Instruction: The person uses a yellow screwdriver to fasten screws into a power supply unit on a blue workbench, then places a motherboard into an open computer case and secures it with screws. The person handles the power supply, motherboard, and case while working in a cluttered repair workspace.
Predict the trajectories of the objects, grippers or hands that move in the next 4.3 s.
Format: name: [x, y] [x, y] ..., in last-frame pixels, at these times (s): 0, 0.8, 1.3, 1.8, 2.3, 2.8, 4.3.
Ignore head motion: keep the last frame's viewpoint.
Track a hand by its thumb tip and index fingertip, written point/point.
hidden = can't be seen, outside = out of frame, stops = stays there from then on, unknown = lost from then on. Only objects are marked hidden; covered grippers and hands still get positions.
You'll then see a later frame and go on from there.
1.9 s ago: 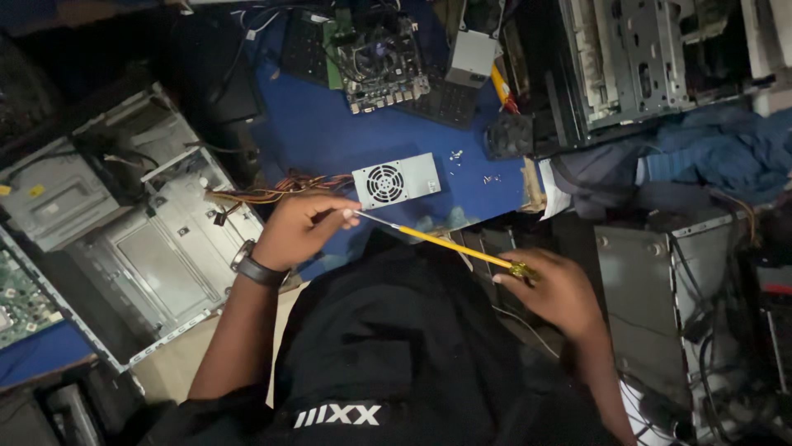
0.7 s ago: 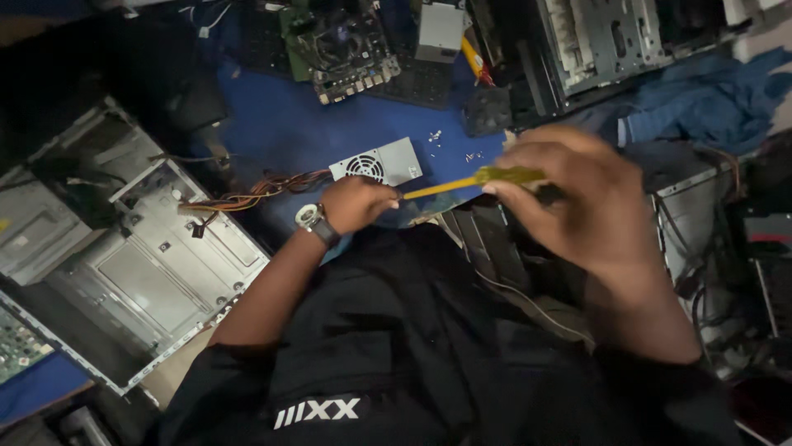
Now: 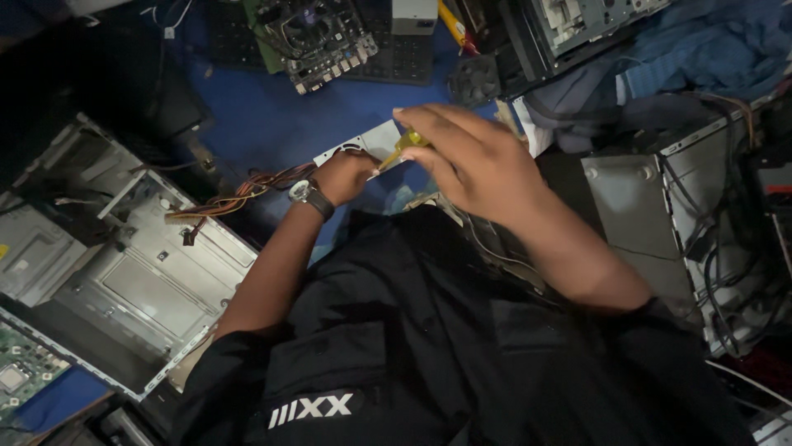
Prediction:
long yellow screwdriver: [398, 152] [396, 154] [388, 165] [388, 169] [388, 174] [392, 160] [406, 186]
left hand: [369, 173]/[379, 170] [372, 175]/[378, 172] [376, 177]/[386, 159] [377, 174]/[380, 144] [393, 189]/[396, 155] [403, 190]/[398, 146] [375, 187]/[381, 176]
right hand: [409, 153]/[403, 114] [403, 160]/[395, 121] [384, 187]/[392, 146] [388, 188]/[376, 168] [396, 196]/[399, 171] [381, 179]/[396, 154] [460, 215]/[466, 197]

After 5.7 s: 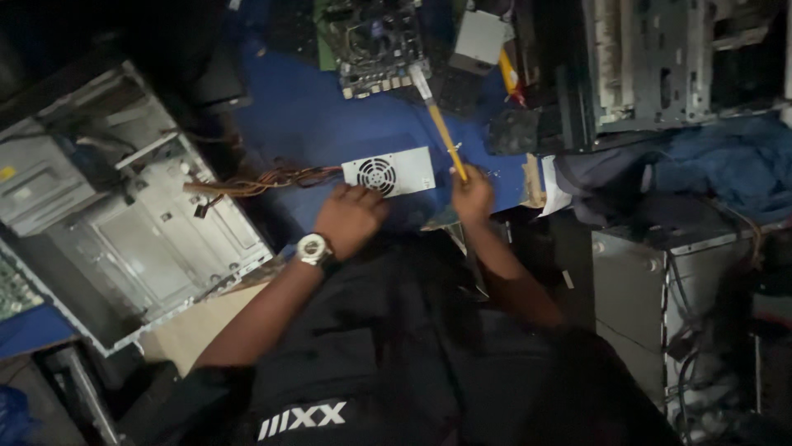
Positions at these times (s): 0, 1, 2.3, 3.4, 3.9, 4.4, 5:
long yellow screwdriver: [444, 134] [476, 150] [407, 222] [457, 203] [448, 189] [410, 168] [398, 163]
left hand: [374, 215]/[380, 207] [414, 237]/[422, 222] [307, 151]/[316, 150] [351, 171]/[344, 157] [401, 189]/[403, 170] [380, 169]/[379, 155] [376, 166]/[373, 152]
right hand: [453, 171]/[457, 165] [440, 218]/[437, 214] [463, 284]/[461, 258] [530, 244]/[547, 224] [448, 217]/[476, 186] [386, 190]/[401, 148] [377, 178]/[388, 144]

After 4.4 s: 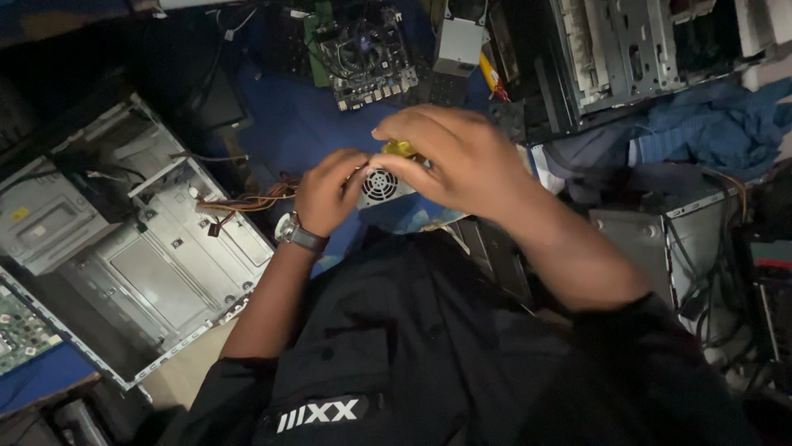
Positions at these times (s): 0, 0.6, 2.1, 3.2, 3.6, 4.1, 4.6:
long yellow screwdriver: [395, 149] [384, 149] [390, 159] [370, 166] [375, 160] [381, 153] [363, 166]
left hand: [369, 169]/[367, 156] [365, 168]/[361, 155] [371, 178]/[369, 161] [378, 163]/[380, 153] [372, 160]/[374, 139] [352, 193]/[345, 167] [364, 206]/[349, 169]
right hand: [375, 172]/[385, 131] [366, 165]/[374, 133] [354, 165]/[395, 146] [377, 164]/[393, 145] [379, 162]/[380, 146] [397, 127]/[414, 114] [405, 162]/[409, 157]

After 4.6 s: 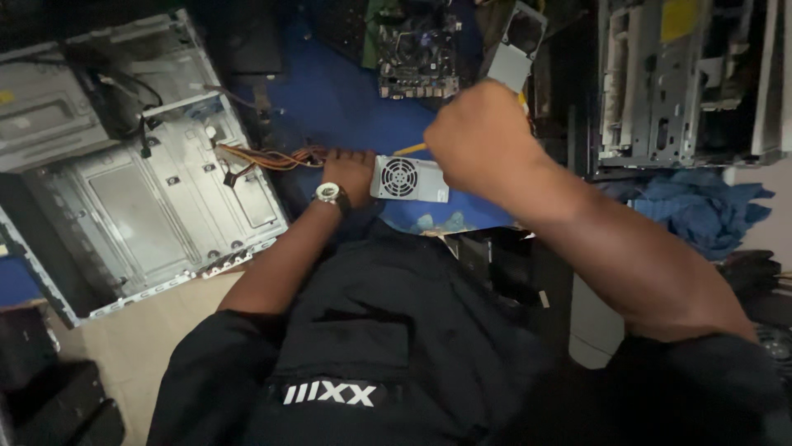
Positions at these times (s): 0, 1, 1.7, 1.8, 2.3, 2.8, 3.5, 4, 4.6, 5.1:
long yellow screwdriver: [417, 147] [453, 170] [486, 201] [486, 201] [483, 201] [465, 199] [458, 195] [467, 193] [453, 191] [500, 192]
right hand: [460, 153]/[464, 150] [478, 184]/[522, 186] [513, 213]/[546, 217] [514, 213]/[546, 219] [514, 212]/[540, 217] [496, 212]/[504, 217] [494, 201]/[488, 182] [499, 200]/[503, 197] [486, 206]/[489, 204] [529, 209]/[551, 206]

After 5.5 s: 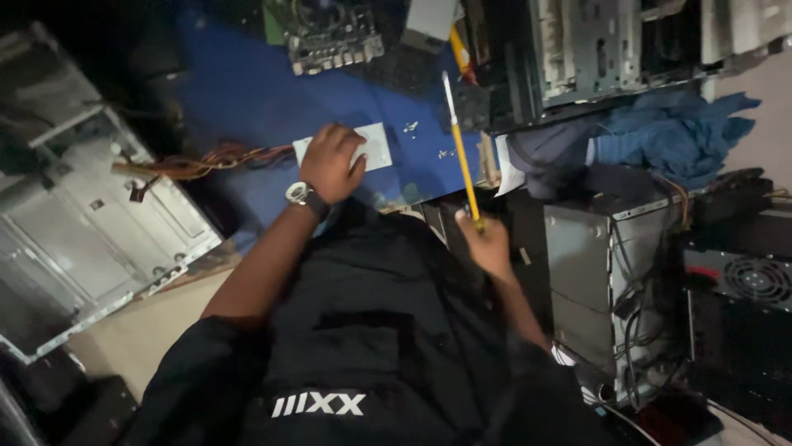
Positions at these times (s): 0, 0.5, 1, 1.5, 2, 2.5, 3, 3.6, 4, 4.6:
long yellow screwdriver: [463, 161] [489, 163] [497, 162] [493, 161] [489, 163] [484, 165] [486, 167] [487, 166] [431, 178] [367, 201]
small silver screw: hidden hidden hidden hidden hidden hidden hidden hidden [359, 129] [275, 161]
left hand: [363, 157]/[362, 142] [404, 131]/[404, 129] [413, 130]/[409, 128] [410, 133]/[413, 127] [413, 133]/[418, 123] [420, 136]/[420, 126] [413, 134]/[417, 130] [416, 110]/[418, 102] [352, 132]/[355, 124] [267, 163]/[276, 156]
right hand: [458, 214]/[477, 238] [489, 214]/[508, 237] [493, 213]/[510, 236] [490, 213]/[506, 236] [488, 216]/[502, 236] [485, 223]/[486, 231] [486, 222]/[489, 237] [488, 221]/[489, 235] [461, 224]/[477, 239] [411, 237]/[427, 245]

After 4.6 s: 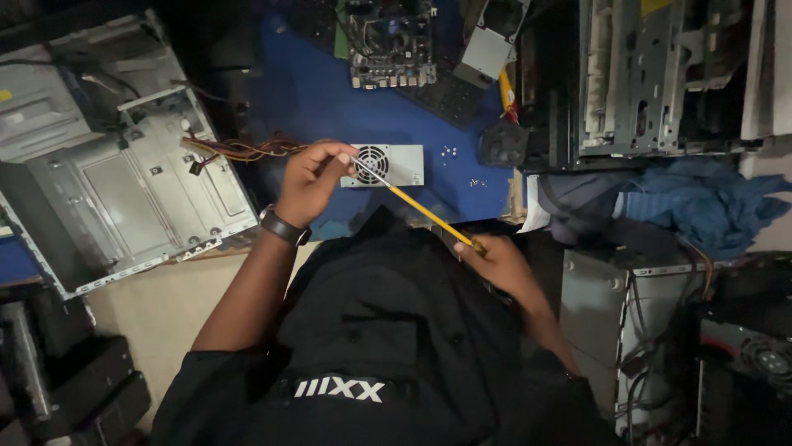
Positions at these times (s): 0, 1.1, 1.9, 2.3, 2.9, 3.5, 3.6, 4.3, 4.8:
long yellow screwdriver: [421, 208] [412, 226] [431, 232] [438, 181] [405, 122] [400, 123] [396, 125] [415, 121] [396, 127]
small silver screw: [353, 156] [323, 188] [343, 213] [376, 185] hidden hidden hidden hidden hidden
left hand: [346, 156]/[354, 152] [317, 184]/[327, 186] [337, 215]/[345, 211] [368, 186]/[376, 184] [360, 142]/[383, 137] [361, 142]/[385, 138] [361, 143]/[384, 138] [394, 137]/[393, 123] [402, 141]/[404, 112]
right hand: [458, 248]/[470, 259] [448, 255]/[473, 251] [471, 252]/[482, 228] [463, 187]/[480, 173] [412, 124]/[436, 100] [406, 129]/[426, 105] [401, 131]/[418, 109] [372, 120]/[429, 122] [384, 107]/[427, 113]

